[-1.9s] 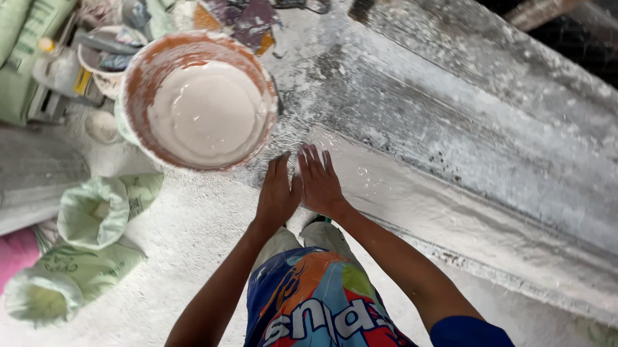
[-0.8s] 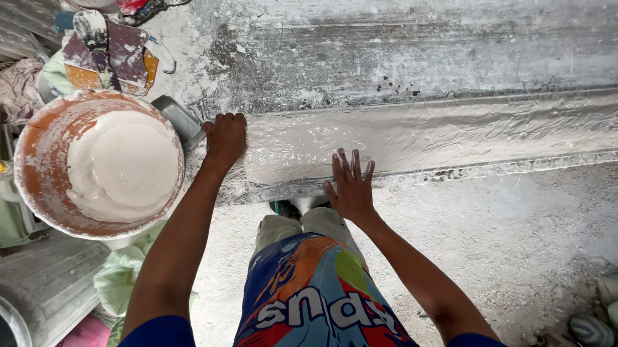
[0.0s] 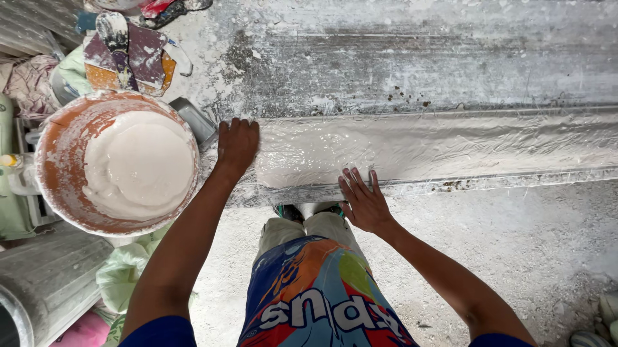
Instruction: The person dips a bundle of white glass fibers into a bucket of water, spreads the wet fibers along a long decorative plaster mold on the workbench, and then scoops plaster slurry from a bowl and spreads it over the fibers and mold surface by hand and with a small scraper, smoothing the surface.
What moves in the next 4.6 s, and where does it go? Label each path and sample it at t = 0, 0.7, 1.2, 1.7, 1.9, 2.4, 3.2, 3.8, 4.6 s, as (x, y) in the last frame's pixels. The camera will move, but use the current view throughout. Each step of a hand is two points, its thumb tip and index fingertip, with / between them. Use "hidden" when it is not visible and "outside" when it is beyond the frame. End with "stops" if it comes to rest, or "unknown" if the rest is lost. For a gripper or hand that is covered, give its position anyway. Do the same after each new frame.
plaster-soaked white glass fibers: (430, 147) (422, 149) (437, 147) (456, 148) (469, 150) (523, 145) outside outside outside
left hand: (249, 136)/(251, 132) (223, 131)/(253, 123) (288, 132)/(309, 122) (382, 127)/(396, 122) (412, 126)/(426, 120) (515, 122)/(526, 116) outside outside outside
right hand: (341, 203)/(341, 177) (342, 158)/(357, 136) (360, 167)/(370, 146) (409, 163)/(428, 146) (434, 158)/(452, 141) (526, 155)/(541, 141) outside outside outside

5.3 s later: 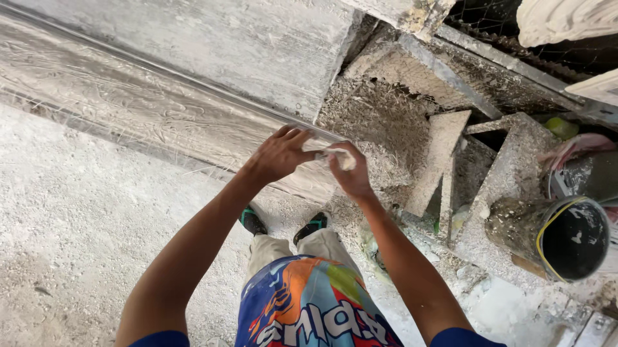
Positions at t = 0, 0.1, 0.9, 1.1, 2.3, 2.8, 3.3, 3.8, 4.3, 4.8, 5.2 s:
plaster-soaked white glass fibers: (164, 111) (155, 108) (155, 108) (153, 107) (157, 112) (173, 116) (177, 120) (182, 120) (190, 124) (190, 117) (177, 116)
left hand: (310, 156)/(317, 159) (293, 153)/(299, 158) (304, 174)/(304, 156) (302, 173)/(302, 155) (307, 171)/(308, 149) (314, 170)/(311, 154) (318, 168)/(314, 149) (330, 170)/(327, 154) (386, 176)/(384, 156) (337, 203)/(340, 164) (345, 182)/(353, 163)
right hand: (329, 157)/(328, 151) (315, 156)/(314, 149) (312, 193)/(315, 170) (314, 176)/(319, 154) (320, 174)/(321, 157) (347, 161)/(356, 143) (350, 149)/(350, 147) (357, 152)/(357, 149) (404, 152)/(396, 150) (366, 138)/(363, 129) (346, 169)/(341, 159)

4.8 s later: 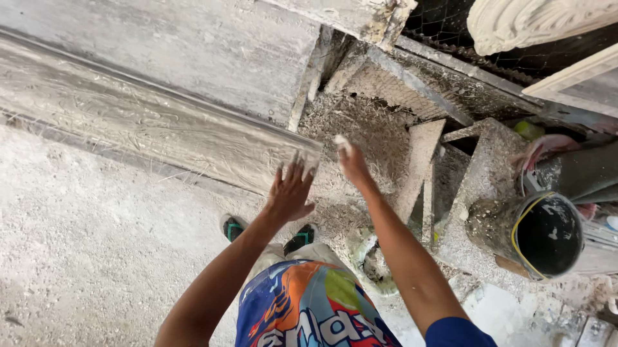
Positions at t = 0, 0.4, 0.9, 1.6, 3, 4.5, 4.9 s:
plaster-soaked white glass fibers: (164, 125) (151, 124) (158, 122) (156, 123) (185, 135) (169, 124) (134, 111)
left hand: (313, 205)/(314, 166) (321, 184)/(327, 165) (308, 173)/(307, 172) (303, 188)/(299, 174) (272, 213)/(264, 195) (176, 173)/(166, 159) (82, 137)/(95, 132)
right hand: (336, 140)/(334, 133) (320, 171)/(315, 163) (325, 184)/(324, 172) (305, 178)/(301, 161) (309, 171)/(312, 155) (167, 158)/(150, 130) (86, 127)/(83, 95)

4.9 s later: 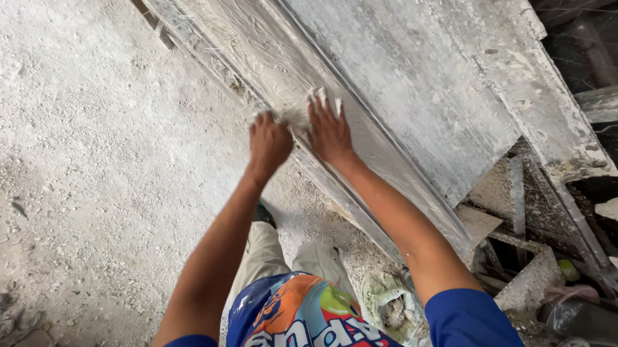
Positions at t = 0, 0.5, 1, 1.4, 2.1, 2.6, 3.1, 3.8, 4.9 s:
plaster-soaked white glass fibers: (328, 120) (332, 127) (309, 103) (242, 25) outside outside outside outside outside
left hand: (282, 126)/(287, 123) (311, 168)/(308, 147) (278, 125)/(272, 104) (213, 44)/(205, 23) outside outside outside outside outside
right hand: (298, 125)/(309, 93) (357, 190)/(368, 160) (274, 106)/(278, 71) (203, 21)/outside outside outside outside outside outside

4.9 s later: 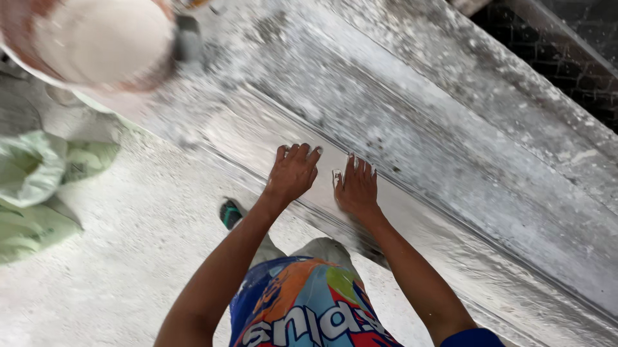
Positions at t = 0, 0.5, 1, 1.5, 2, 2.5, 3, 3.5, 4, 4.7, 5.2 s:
plaster-soaked white glass fibers: (391, 220) (405, 225) (447, 239) (507, 274) (510, 284) (523, 290) (529, 288) (546, 292) (520, 273) (443, 229) (363, 176)
left hand: (314, 166)/(318, 148) (419, 244)/(426, 227) (520, 334)/(521, 318) outside outside outside outside outside outside outside (347, 291)/(319, 287)
right hand: (337, 176)/(354, 155) (441, 239)/(453, 219) (531, 287)/(543, 268) outside outside outside outside outside (546, 333)/(560, 308) (410, 253)/(413, 229) (310, 189)/(310, 155)

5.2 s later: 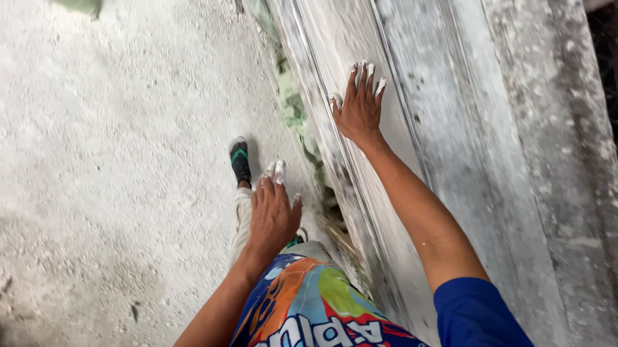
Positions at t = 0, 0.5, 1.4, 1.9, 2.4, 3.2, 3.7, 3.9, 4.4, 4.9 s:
plaster-soaked white glass fibers: (377, 149) (362, 75) (371, 115) (368, 109) (353, 109) (360, 236) stops
left hand: (299, 199)/(277, 173) (243, 75)/(219, 50) (275, 50)/(262, 22) (287, 60)/(276, 37) (282, 67)/(271, 37) (298, 82)/(294, 47) (348, 132)/(353, 101) (368, 171)/(378, 139) (463, 267)/(475, 235) (452, 270)/(470, 239)
right hand: (333, 97)/(358, 62) outside (349, 79)/(357, 45) (322, 19)/outside (329, 1)/outside (415, 127)/(411, 132) (417, 176)/(403, 182) (403, 220)/(408, 223) outside outside

